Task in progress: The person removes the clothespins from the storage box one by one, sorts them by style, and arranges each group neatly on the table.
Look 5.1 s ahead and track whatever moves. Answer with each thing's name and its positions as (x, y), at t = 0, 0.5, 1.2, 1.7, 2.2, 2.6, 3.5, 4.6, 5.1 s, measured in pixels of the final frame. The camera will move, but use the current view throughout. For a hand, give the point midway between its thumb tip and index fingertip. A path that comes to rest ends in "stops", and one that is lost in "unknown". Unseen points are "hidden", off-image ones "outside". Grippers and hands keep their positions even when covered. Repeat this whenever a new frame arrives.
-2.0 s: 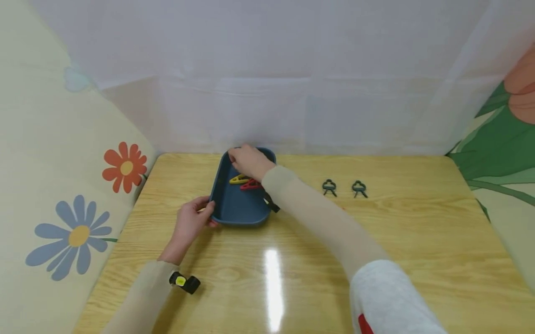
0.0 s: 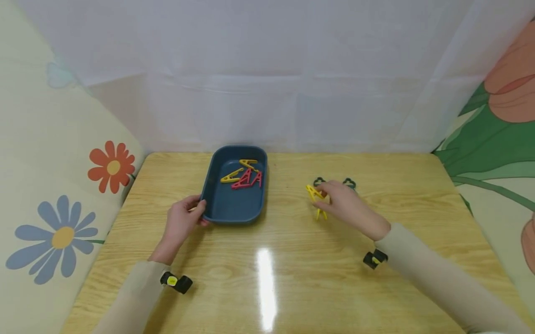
yellow clothespin: (315, 193) (337, 205) (341, 208) (345, 209) (346, 208) (345, 208) hidden (346, 208) (346, 208)
right hand: (297, 198) (319, 210) (323, 214) (326, 214) (327, 214) (327, 213) (296, 185) (222, 176) (227, 183)

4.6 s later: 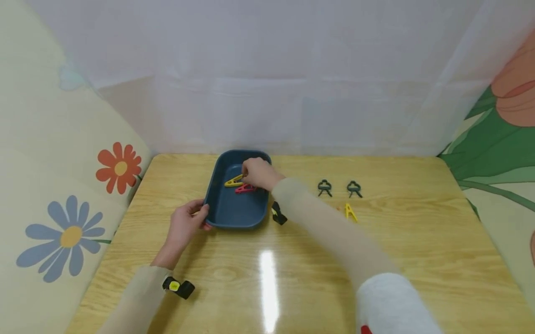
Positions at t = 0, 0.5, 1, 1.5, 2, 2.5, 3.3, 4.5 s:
red clothespin: (244, 189) (244, 189) (241, 190) (235, 190) (241, 184) (252, 184) (304, 194) (372, 212)
right hand: (227, 178) (231, 185) (230, 184) (225, 189) (230, 184) (243, 186) (291, 197) (353, 217)

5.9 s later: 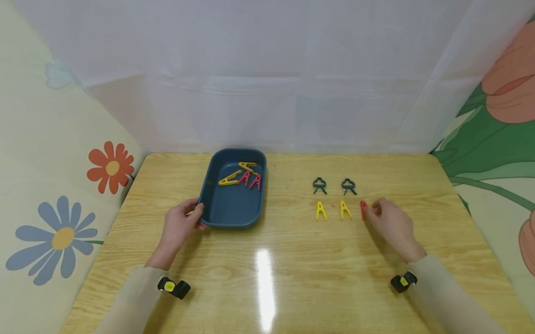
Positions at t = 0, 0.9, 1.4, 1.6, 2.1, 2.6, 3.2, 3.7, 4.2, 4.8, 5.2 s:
right hand: (350, 208) (307, 175) (269, 166) (255, 165) (228, 165) (220, 173) (222, 175) (224, 177) (223, 178) (225, 170) (224, 179)

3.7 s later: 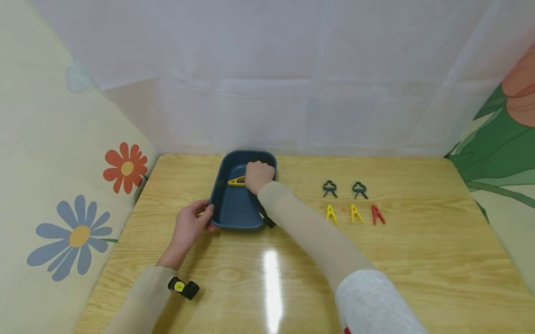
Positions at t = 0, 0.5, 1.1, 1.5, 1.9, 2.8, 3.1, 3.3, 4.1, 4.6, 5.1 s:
red clothespin: hidden hidden hidden hidden (250, 169) (287, 175) (313, 181) (330, 186) (393, 211) stops
right hand: (234, 179) (233, 179) (235, 171) (234, 180) (237, 176) (273, 180) (296, 185) (312, 189) (373, 213) (379, 217) (378, 217)

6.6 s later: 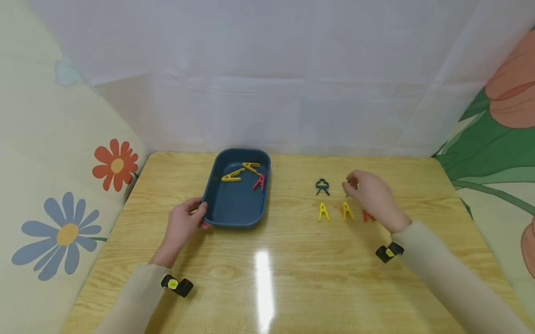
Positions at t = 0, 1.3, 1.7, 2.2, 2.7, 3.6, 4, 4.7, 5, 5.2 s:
red clothespin: (259, 182) (259, 182) hidden hidden hidden hidden hidden (240, 165) (245, 166) (253, 167)
right hand: (327, 182) (244, 170) (237, 177) (234, 179) (230, 180) (225, 179) (227, 178) (223, 175) (229, 176) (236, 179)

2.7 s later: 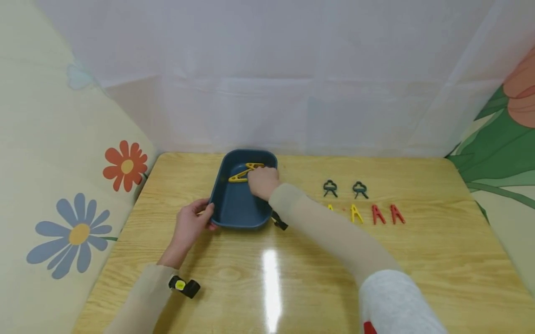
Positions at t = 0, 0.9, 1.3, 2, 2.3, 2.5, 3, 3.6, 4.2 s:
red clothespin: hidden hidden hidden (246, 165) (251, 166) (259, 168) (292, 172) (339, 183) (380, 190)
right hand: (237, 181) (231, 179) (234, 179) (229, 176) (235, 177) (243, 179) (274, 183) (317, 189) (363, 192)

